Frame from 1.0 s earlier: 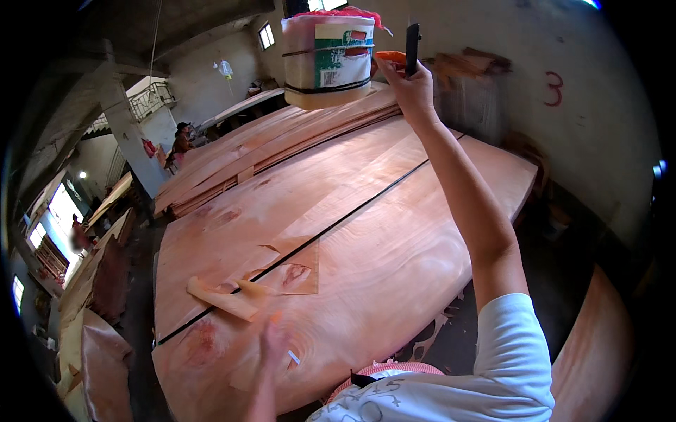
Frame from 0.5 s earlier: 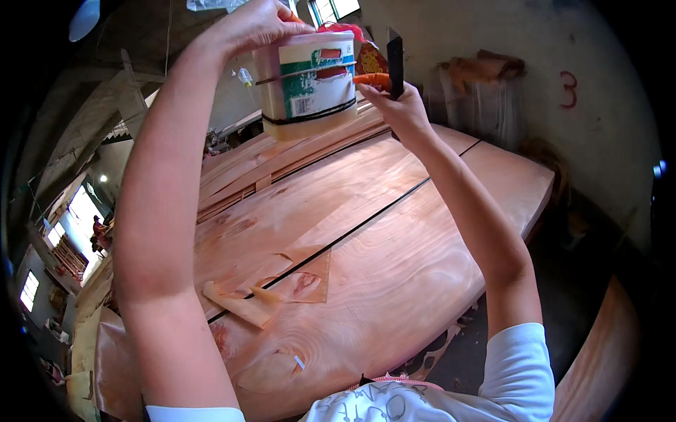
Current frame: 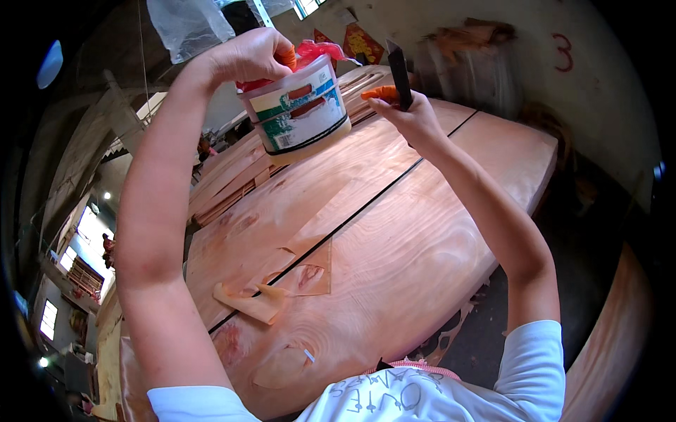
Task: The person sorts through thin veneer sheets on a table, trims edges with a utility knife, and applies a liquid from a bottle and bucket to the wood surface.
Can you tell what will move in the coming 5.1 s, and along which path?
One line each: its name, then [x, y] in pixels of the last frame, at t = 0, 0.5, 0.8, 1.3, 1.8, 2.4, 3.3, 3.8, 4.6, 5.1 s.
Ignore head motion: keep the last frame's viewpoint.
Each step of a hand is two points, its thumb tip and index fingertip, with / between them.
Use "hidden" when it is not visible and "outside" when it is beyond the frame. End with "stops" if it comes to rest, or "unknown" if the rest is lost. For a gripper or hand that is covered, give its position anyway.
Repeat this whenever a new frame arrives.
white and green plastic bucket: [298, 109] [290, 107] [289, 107] [283, 111] [285, 112] [290, 109] [294, 111] [293, 110] [289, 108] [270, 103]
black utility knife: [399, 76] [314, 138] [282, 149] [248, 190] [268, 199] [250, 205] [275, 167] [252, 167] [277, 87] [325, 69]
left hand: [295, 79]/[291, 73] [283, 67]/[273, 65] [287, 68]/[276, 64] [285, 69]/[274, 65] [282, 70]/[275, 64] [286, 70]/[274, 61] [288, 65]/[281, 63] [290, 66]/[280, 62] [276, 59]/[269, 60] [252, 48]/[250, 48]
right hand: [369, 102]/[369, 98] [346, 121]/[336, 105] [341, 109]/[332, 104] [319, 105]/[321, 104] [328, 121]/[320, 110] [326, 121]/[325, 113] [345, 108]/[345, 104] [330, 107]/[333, 97] [347, 54]/[343, 51] [364, 52]/[365, 57]

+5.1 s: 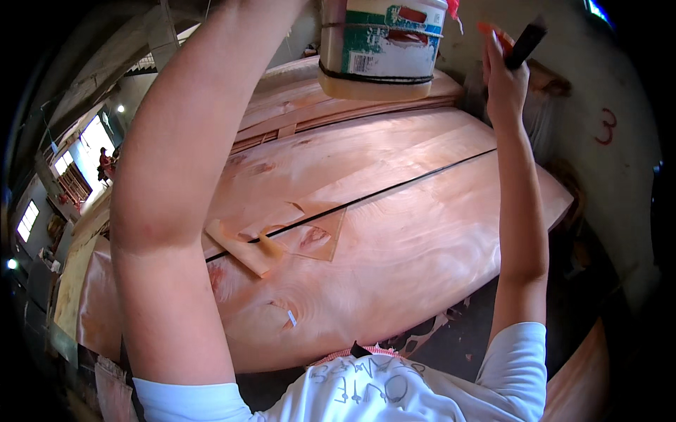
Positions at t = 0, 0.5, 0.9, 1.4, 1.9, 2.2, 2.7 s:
white and green plastic bucket: [380, 44] [352, 58] [349, 55] [364, 42] [375, 42] stops
black utility knife: [525, 45] [392, 271] [396, 261] [414, 270] stops
left hand: outside [368, 4]/[356, 4] [362, 8]/[350, 9] outside outside outside outside
right hand: [485, 46]/[481, 49] [396, 278]/[400, 269] [401, 245]/[406, 232] [411, 47]/[419, 45] [419, 44]/[432, 45] [421, 44]/[432, 45] [423, 44]/[428, 40]

